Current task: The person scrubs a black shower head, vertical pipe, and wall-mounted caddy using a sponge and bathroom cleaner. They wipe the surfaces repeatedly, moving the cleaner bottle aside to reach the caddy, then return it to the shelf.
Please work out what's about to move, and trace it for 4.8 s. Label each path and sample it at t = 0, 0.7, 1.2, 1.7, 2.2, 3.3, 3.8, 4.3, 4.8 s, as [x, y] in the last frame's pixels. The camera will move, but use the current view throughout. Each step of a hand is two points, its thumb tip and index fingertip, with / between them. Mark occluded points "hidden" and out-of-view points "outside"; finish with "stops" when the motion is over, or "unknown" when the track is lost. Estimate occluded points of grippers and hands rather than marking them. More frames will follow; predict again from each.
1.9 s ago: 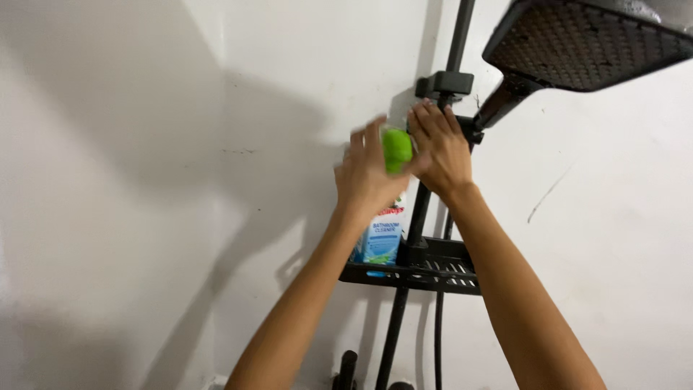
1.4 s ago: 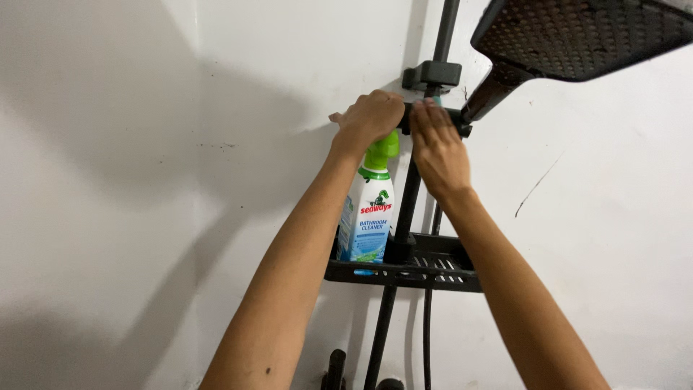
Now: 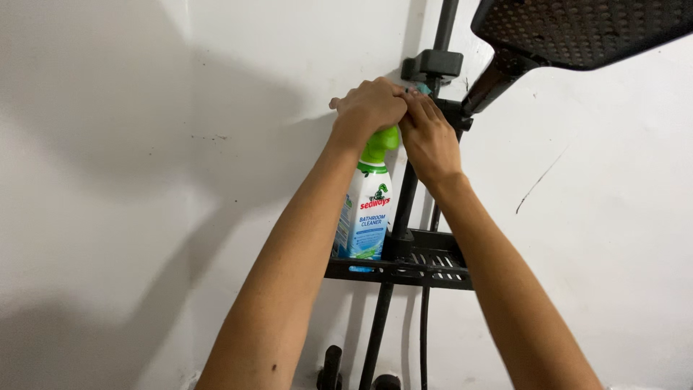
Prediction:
small teal scrubbing sponge: [422, 91] [448, 47] [441, 54] [428, 51] [462, 60] [425, 59] [428, 47] hidden hidden
left hand: [388, 109]/[402, 99] [397, 112]/[399, 105] [397, 117]/[397, 109] [391, 118]/[392, 108] [397, 116]/[401, 99] [396, 113]/[394, 111] [397, 115]/[397, 115] [398, 112]/[399, 98] [394, 115]/[404, 93]
right hand: [404, 120]/[404, 110] [431, 84]/[424, 46] [426, 89]/[423, 58] [414, 80]/[413, 79] [422, 101]/[442, 60] [422, 86]/[445, 44] [424, 83]/[422, 59] [422, 112]/[415, 92] [422, 118]/[425, 92]

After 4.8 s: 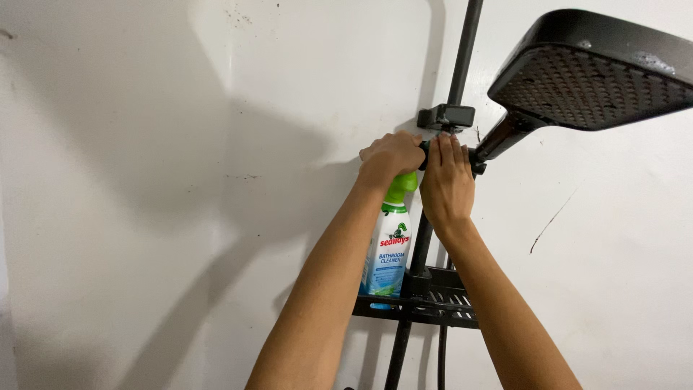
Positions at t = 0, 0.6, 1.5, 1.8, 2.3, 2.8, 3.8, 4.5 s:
small teal scrubbing sponge: hidden hidden hidden hidden [448, 185] [454, 178] [469, 169] hidden
left hand: [412, 159]/[420, 139] [409, 159]/[418, 143] [410, 156]/[421, 137] [416, 136]/[401, 120] [431, 162]/[418, 135] [419, 166]/[420, 140] [422, 167]/[419, 139] [414, 155]/[413, 135]
right hand: [438, 162]/[440, 139] [426, 165]/[430, 139] [438, 179]/[437, 152] [423, 161]/[418, 141] [454, 196]/[454, 187] [465, 179]/[460, 175] [463, 173]/[475, 166] [427, 154]/[420, 135]

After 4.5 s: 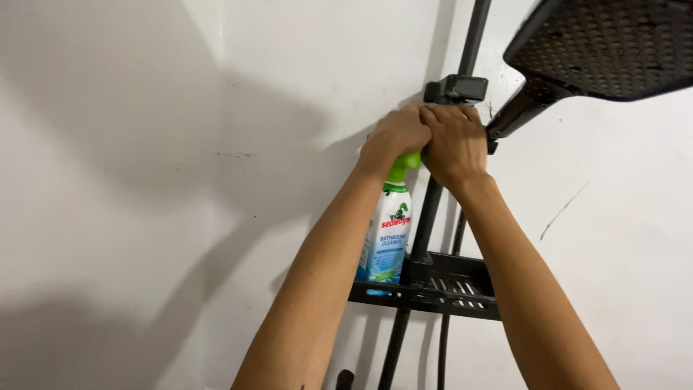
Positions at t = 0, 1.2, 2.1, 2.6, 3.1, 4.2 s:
white bathroom cleaner spray bottle with green top: [392, 219] [392, 219] [383, 216] [366, 213] stops
small teal scrubbing sponge: hidden hidden [425, 114] [420, 148] [439, 185] [433, 198]
left hand: [416, 133]/[415, 112] [430, 115]/[397, 121] [413, 184]/[387, 125] [391, 187]/[370, 128] [422, 201]/[421, 181] [423, 219]/[420, 205]
right hand: [429, 133]/[422, 111] [404, 139]/[408, 128] [411, 148]/[404, 130] [420, 181]/[404, 167] [438, 198]/[448, 181] [442, 187]/[426, 187]

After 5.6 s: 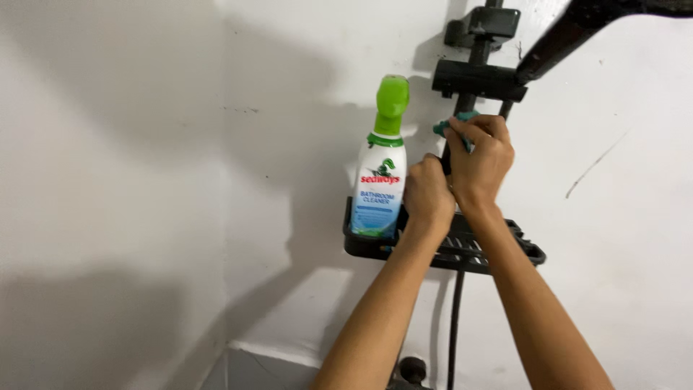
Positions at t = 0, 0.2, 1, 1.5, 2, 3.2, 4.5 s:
small teal scrubbing sponge: [455, 126] [453, 92] hidden hidden [441, 140] [436, 105] [436, 110]
left hand: [449, 175]/[438, 173] [447, 178]/[439, 173] [452, 182]/[439, 174] [453, 186]/[441, 176] [446, 174]/[445, 173] [434, 113]/[428, 104] [434, 124]/[429, 106]
right hand: [448, 128]/[453, 120] [444, 109]/[446, 103] [436, 101]/[432, 87] [426, 112]/[428, 96] [447, 127]/[449, 125] [447, 127]/[462, 124] [445, 131]/[459, 134]

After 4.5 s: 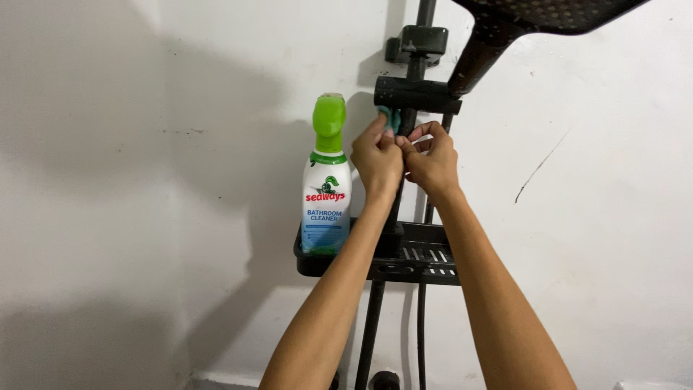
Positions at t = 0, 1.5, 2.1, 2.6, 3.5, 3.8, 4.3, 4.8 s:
small teal scrubbing sponge: [389, 118] [399, 153] [391, 171] [402, 125] [401, 160] [408, 140] [401, 170] hidden
left hand: [387, 131]/[382, 114] [398, 171]/[379, 159] [396, 177]/[385, 172] [400, 177]/[386, 171] [392, 184]/[386, 174] [401, 176]/[386, 174] [390, 175]/[389, 171] [374, 173]/[390, 174]
right hand: [397, 138]/[411, 140] [418, 154]/[411, 157] [395, 159]/[408, 150] [415, 118]/[408, 136] [395, 152]/[394, 160] [401, 132]/[402, 153] [392, 163]/[398, 175] [409, 144]/[397, 172]

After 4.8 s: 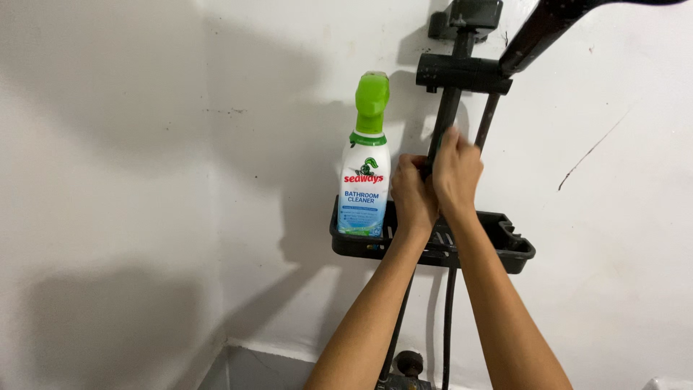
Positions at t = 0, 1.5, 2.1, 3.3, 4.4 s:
small teal scrubbing sponge: hidden [461, 102] [442, 171] [432, 163] [435, 165]
left hand: [412, 157]/[430, 159] [439, 186]/[424, 171] [427, 182]/[427, 176] [429, 199]/[431, 184] [428, 198]/[427, 184]
right hand: [452, 127]/[436, 157] [448, 93]/[448, 116] [430, 171]/[435, 170] [442, 155]/[440, 167] [429, 166]/[433, 170]

